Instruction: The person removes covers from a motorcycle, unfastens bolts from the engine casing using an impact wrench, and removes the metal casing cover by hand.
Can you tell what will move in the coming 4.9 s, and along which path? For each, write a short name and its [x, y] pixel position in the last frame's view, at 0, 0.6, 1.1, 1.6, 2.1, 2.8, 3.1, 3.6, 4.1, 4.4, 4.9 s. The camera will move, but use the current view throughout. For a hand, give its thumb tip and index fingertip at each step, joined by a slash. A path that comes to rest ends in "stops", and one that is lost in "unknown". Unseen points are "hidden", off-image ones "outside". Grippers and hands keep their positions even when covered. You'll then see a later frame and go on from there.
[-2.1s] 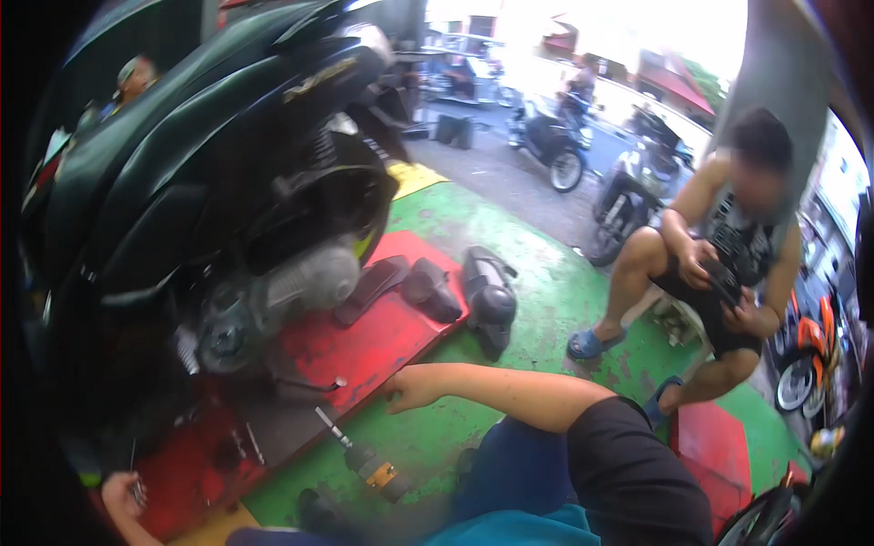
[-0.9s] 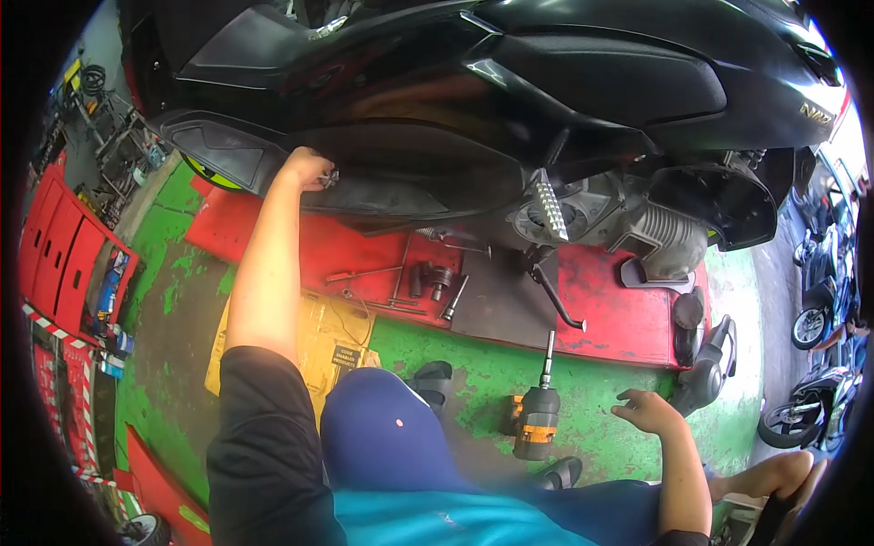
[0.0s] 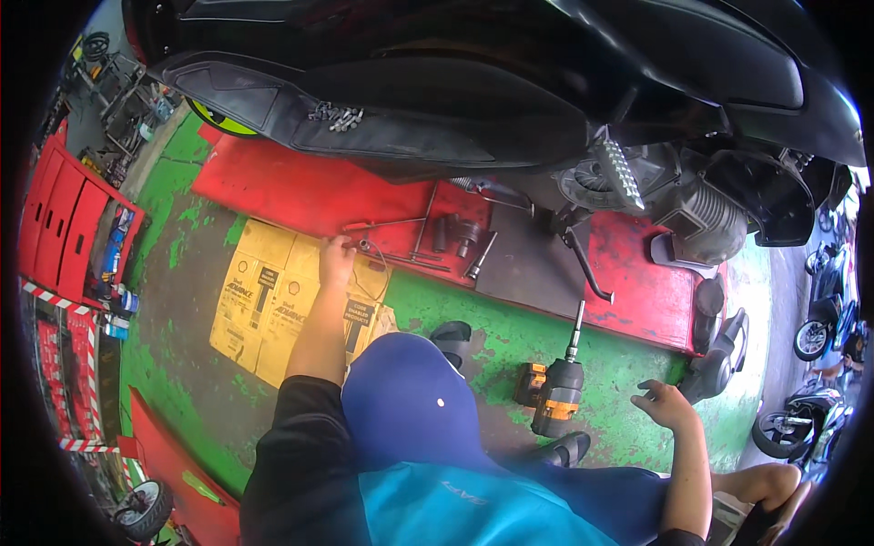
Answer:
thin curved black hose: [371, 268] [369, 162] hidden hidden hidden hidden hidden hidden hidden hidden hidden
left hand: [354, 247]/[348, 240] [337, 173]/[338, 169] [304, 125]/[300, 124] [294, 121]/[287, 119] [360, 185]/[359, 174] [590, 198]/[590, 182] [584, 189]/[580, 175] [579, 171]/[572, 170] [578, 174]/[573, 170] [579, 179]/[579, 176] [492, 245]/[501, 239]
right hand: [638, 402]/[649, 390] [638, 391]/[650, 378] [634, 392]/[647, 379] [607, 275]/[605, 275] [591, 199]/[587, 194] [636, 328]/[637, 319] [648, 329]/[647, 319] [649, 332]/[647, 321] [649, 337]/[647, 327] [647, 337]/[647, 327] [650, 348]/[651, 342]

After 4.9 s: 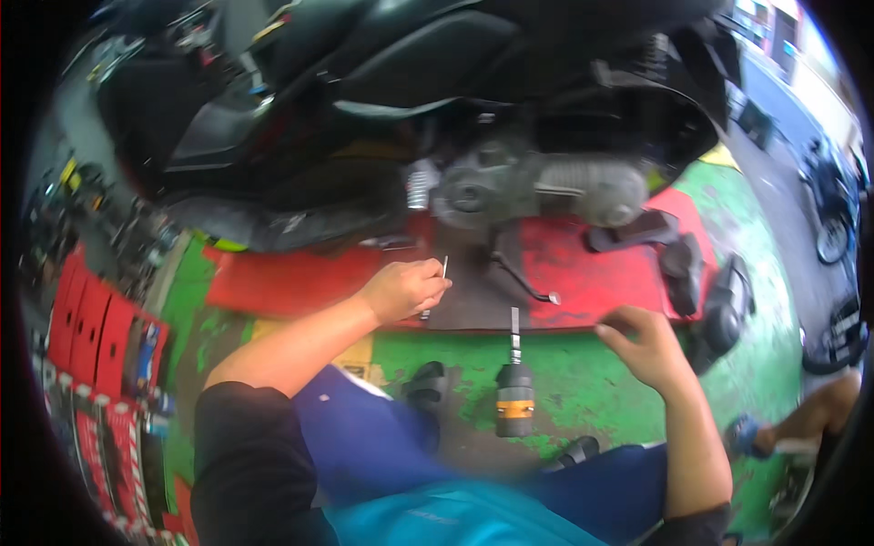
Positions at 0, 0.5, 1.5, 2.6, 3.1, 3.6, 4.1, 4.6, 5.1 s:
long silver bolt: [445, 268] [305, 219] hidden hidden hidden hidden hidden hidden hidden
left hand: [436, 291]/[440, 284] [304, 225]/[306, 219] [587, 80]/[624, 64] [573, 110]/[635, 81] [439, 223]/[428, 221] [407, 175]/[430, 180] [397, 180]/[420, 185] [453, 231]/[440, 245] [358, 329]/[357, 327]
right hand: [604, 333]/[608, 327] [602, 347]/[607, 340] [540, 221]/[528, 219] [536, 213]/[524, 213] [599, 234]/[589, 234] [626, 177]/[614, 185] [625, 181]/[617, 187] [667, 245]/[652, 243] [606, 268]/[601, 276]

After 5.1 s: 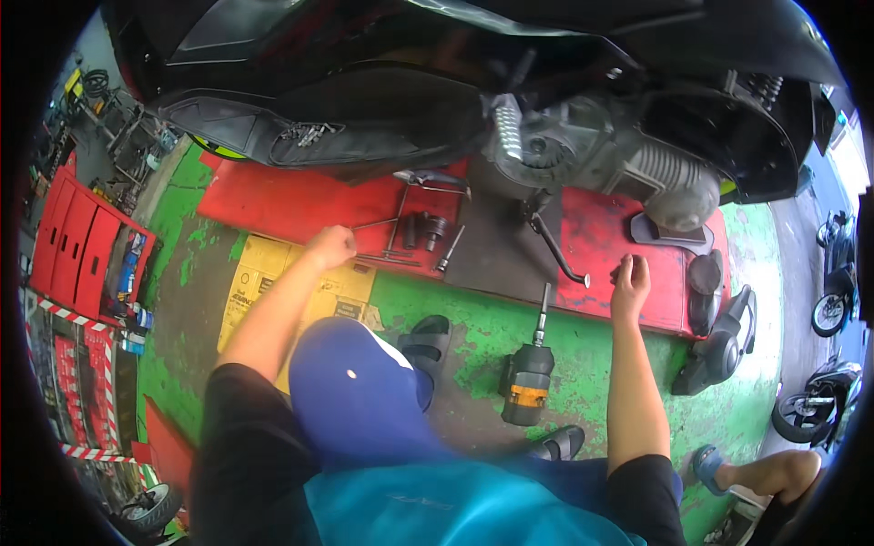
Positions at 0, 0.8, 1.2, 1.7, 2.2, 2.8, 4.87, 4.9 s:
long red-handled screwdriver: [361, 227] [530, 287] [576, 256] [677, 207] [645, 171] [652, 170] [685, 257] [686, 262]
left hand: [358, 258]/[357, 255] [416, 243]/[427, 236] [556, 247]/[575, 224] [557, 184]/[554, 161] [563, 159]/[562, 161] [555, 148]/[558, 156] [556, 291]/[551, 286] [560, 289]/[555, 282]
right hand: [634, 256]/[626, 262] [517, 299]/[529, 272] [545, 278]/[556, 259] [666, 216]/[649, 225] [638, 174]/[615, 185] [643, 170]/[613, 178] [657, 245]/[654, 243] [647, 259]/[651, 254]

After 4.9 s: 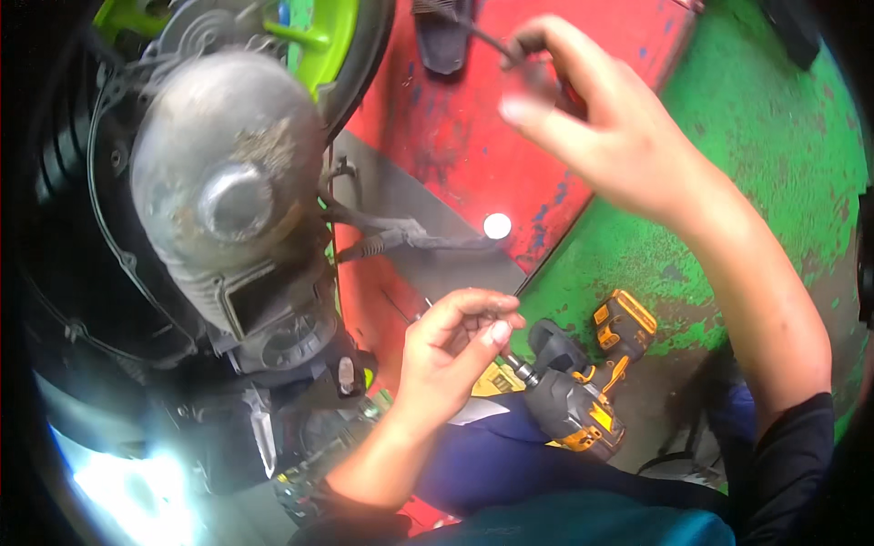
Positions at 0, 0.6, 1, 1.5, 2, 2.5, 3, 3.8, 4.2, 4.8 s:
long red-handled screwdriver: [508, 53] [621, 214] [502, 239] [453, 267] [545, 172] [518, 199] stops
socket extension bar: [511, 360] [511, 360] [511, 360] [511, 360] [511, 360] [511, 360] [517, 329] outside [470, 54] [569, 200]
black plastic air filter housing: [120, 225] [120, 225] [120, 225] [120, 225] [138, 248] [141, 171] [132, 159] [119, 218] [113, 206] [132, 346]
left hand: [508, 324]/[510, 301] [563, 311]/[575, 280] [549, 321]/[560, 289] [231, 372]/[208, 351] [176, 326]/[176, 307] [184, 331]/[193, 308] [206, 313]/[209, 295] [253, 295]/[219, 291] [274, 336]/[230, 329] [447, 369]/[420, 345]
right hand: [521, 107]/[528, 68] [613, 234]/[598, 195] [594, 232]/[579, 197] [572, 241]/[553, 212] [624, 162]/[593, 137] [549, 320]/[576, 293] [554, 327]/[568, 326] outside outside [659, 127]/[655, 107]

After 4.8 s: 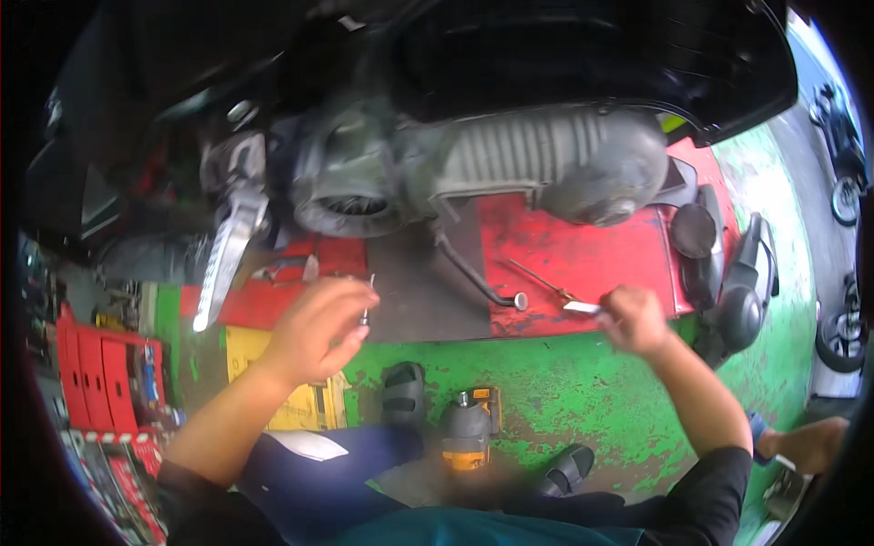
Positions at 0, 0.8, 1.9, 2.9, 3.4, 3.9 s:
long red-handled screwdriver: [553, 288] [568, 271] hidden hidden hidden [425, 288]
socket extension bar: [583, 308] [426, 283] stops
left hand: [366, 335]/[369, 298] [358, 318]/[360, 295] [462, 218]/[462, 198] [454, 201]/[458, 191] [459, 217]/[465, 205] [462, 286]/[456, 280]
right hand: [600, 313]/[608, 304] [598, 278]/[608, 257] [484, 234]/[482, 216] [485, 215]/[482, 198] [556, 262]/[554, 234] [618, 333]/[619, 311]

